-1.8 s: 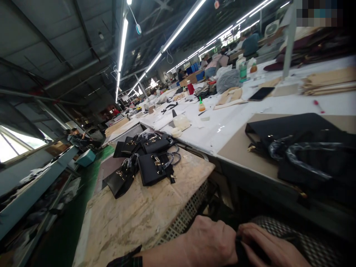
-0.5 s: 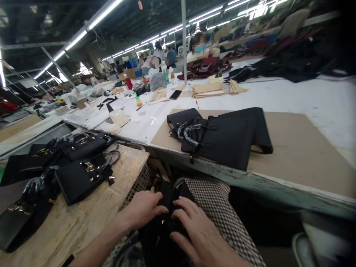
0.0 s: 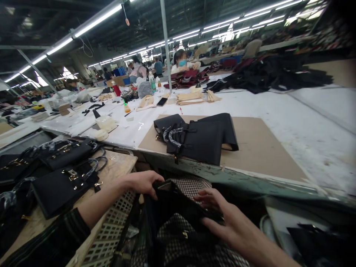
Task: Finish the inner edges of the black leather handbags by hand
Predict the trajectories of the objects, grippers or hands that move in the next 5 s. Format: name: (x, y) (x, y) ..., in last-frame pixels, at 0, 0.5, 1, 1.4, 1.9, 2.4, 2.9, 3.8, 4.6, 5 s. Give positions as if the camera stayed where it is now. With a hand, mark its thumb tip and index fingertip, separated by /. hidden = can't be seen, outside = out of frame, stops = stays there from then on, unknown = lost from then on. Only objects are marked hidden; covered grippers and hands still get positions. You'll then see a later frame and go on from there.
black leather handbag: (178, 219) (184, 226) (184, 221) (183, 218) (183, 219) (182, 218) (181, 217) (182, 222) (187, 221) (193, 224)
left hand: (156, 203)/(164, 196) (173, 204)/(174, 194) (174, 197)/(171, 198) (171, 203)/(167, 201) (173, 208)/(169, 204) (169, 191)/(166, 193) (169, 190)/(166, 192) (171, 193)/(165, 194) (166, 199)/(165, 188) (173, 195)/(175, 199)
right hand: (204, 220)/(197, 199) (208, 209)/(201, 202) (207, 208)/(200, 200) (206, 207)/(203, 196) (201, 210)/(203, 213) (199, 200)/(204, 202) (198, 198)/(196, 203) (199, 202)/(202, 213) (185, 195)/(187, 203) (186, 198)/(176, 192)

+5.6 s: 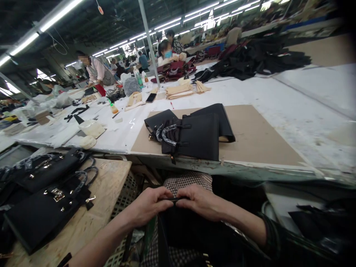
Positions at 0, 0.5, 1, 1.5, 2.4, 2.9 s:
left hand: (172, 205)/(172, 203) (168, 209)/(165, 204) (166, 202)/(167, 203) (165, 202)/(167, 204) (168, 203)/(168, 205) (171, 203)/(174, 202)
right hand: (178, 205)/(180, 208) (179, 203)/(178, 201) (178, 202)/(178, 201) (181, 203)/(179, 204) (180, 202)/(180, 203) (178, 202)/(179, 192)

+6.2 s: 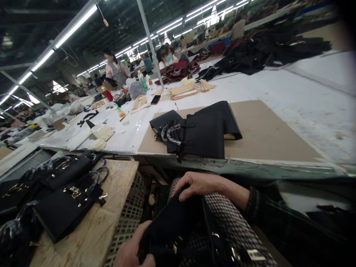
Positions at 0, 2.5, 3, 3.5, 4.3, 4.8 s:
black leather handbag: (181, 231) hidden (212, 162) (226, 209) (231, 204) (245, 201)

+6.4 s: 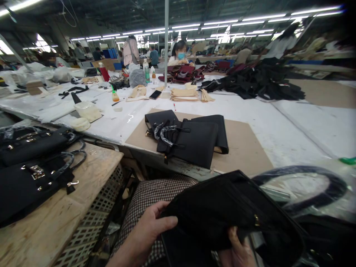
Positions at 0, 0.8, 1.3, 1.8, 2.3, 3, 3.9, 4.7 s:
black leather handbag: (222, 215) (196, 209) (193, 215) (194, 221) (208, 235) (193, 216) stops
left hand: (179, 220)/(180, 209) (161, 192)/(168, 190) (157, 192)/(165, 191) (181, 197)/(182, 189) (161, 230)/(181, 247) (171, 192)/(173, 183) (177, 186)/(179, 185) (179, 187)/(180, 188)

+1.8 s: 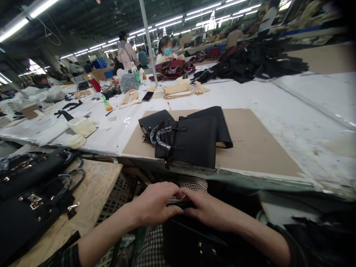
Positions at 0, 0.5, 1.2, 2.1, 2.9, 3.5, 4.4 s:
black leather handbag: (203, 241) (221, 261) (201, 234) (202, 229) (201, 229) (201, 231) (203, 236)
left hand: (183, 214)/(184, 202) (162, 264)/outside (172, 208)/(174, 195) (181, 196)/(182, 194) (182, 196)/(183, 197) (181, 197)/(183, 200) (182, 200)/(183, 203)
right hand: (185, 212)/(175, 200) (195, 217)/(180, 207) (188, 199)/(187, 197) (193, 199)/(190, 198) (191, 197)/(189, 197) (193, 199)/(191, 203) (194, 204)/(193, 208)

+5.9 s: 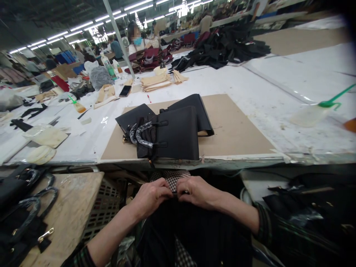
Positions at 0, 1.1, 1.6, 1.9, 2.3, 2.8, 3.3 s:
black leather handbag: (195, 234) (193, 231) (194, 227) (194, 226) (193, 228) (195, 229) (195, 234)
left hand: (168, 197)/(173, 199) (173, 194)/(169, 198) (174, 199)/(173, 192) (173, 197)/(174, 196) (173, 198)/(173, 196) (175, 193)/(174, 197) (173, 196)/(172, 197)
right hand: (180, 199)/(180, 202) (183, 195)/(185, 195) (182, 196)/(180, 191) (182, 196)/(179, 199) (182, 197)/(181, 200) (182, 197)/(180, 196) (179, 198)/(188, 202)

